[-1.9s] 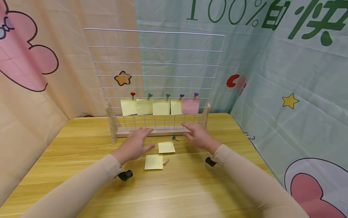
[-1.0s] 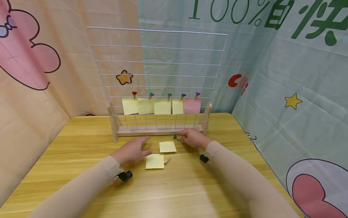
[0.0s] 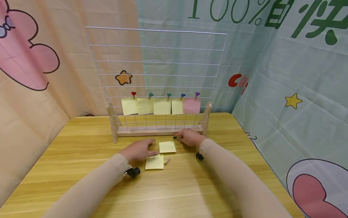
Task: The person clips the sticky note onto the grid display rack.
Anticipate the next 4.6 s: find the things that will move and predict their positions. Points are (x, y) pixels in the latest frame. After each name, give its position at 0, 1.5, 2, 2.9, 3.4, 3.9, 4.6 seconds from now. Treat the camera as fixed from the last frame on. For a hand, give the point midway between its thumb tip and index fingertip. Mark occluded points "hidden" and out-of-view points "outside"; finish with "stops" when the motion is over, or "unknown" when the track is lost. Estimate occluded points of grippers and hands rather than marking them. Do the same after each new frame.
yellow sticky note: (167, 147) (167, 147) (167, 147) (169, 144) (169, 147) (166, 145) (162, 137)
dark green heart clothespin: (177, 138) (181, 139) (183, 141) stops
left hand: (155, 147) (160, 148) (160, 148) (165, 146) (165, 143) (162, 140) (158, 129)
right hand: (175, 138) (178, 142) (181, 144) stops

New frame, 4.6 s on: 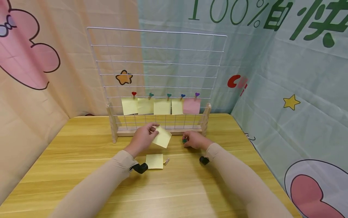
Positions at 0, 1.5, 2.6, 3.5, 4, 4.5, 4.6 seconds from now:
yellow sticky note: (162, 137) (149, 110) (148, 94) (154, 85) stops
dark green heart clothespin: (185, 140) (176, 113) (168, 92) (160, 77) stops
left hand: (158, 129) (141, 105) (139, 87) (145, 78) stops
right hand: (182, 144) (175, 114) (168, 91) (159, 75) (157, 73) stops

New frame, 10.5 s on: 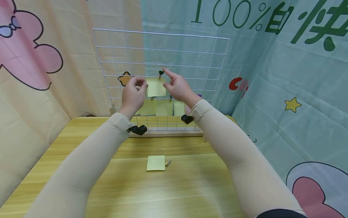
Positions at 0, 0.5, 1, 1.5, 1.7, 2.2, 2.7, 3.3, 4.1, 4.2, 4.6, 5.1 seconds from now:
left hand: (145, 82) (142, 94) (145, 122) (148, 140) (148, 145) (147, 154) (147, 161) (147, 163) (148, 163) (148, 163) (148, 164) (147, 166)
right hand: (161, 75) (164, 90) (166, 117) (168, 134) (168, 139) (170, 147) (170, 154) (170, 159) (169, 164) stops

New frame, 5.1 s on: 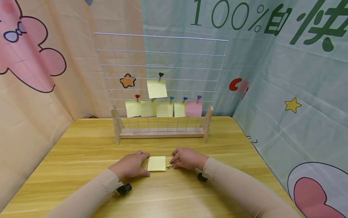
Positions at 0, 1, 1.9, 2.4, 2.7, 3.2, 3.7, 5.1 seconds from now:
yellow heart clothespin: (171, 166) (173, 167) (179, 159) (180, 156) (181, 155) (181, 150) stops
left hand: (148, 167) (148, 166) (151, 163) (152, 163) (154, 163) (153, 162) (152, 162) (153, 157)
right hand: (171, 167) (173, 169) (177, 161) (178, 160) (178, 159) (179, 154) (180, 152) (181, 149)

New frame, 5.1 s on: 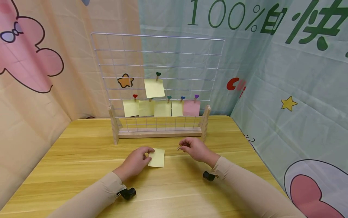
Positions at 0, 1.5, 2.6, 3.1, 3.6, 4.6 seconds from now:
yellow sticky note: (157, 157) (158, 145) (162, 128) (166, 116) (169, 107) (173, 98)
yellow heart clothespin: (180, 147) (181, 139) (182, 127) (183, 114) (184, 105) (184, 96)
left hand: (151, 156) (152, 142) (156, 125) (160, 113) (162, 104) (166, 96)
right hand: (179, 148) (180, 139) (183, 126) (184, 115) (184, 105) (184, 96)

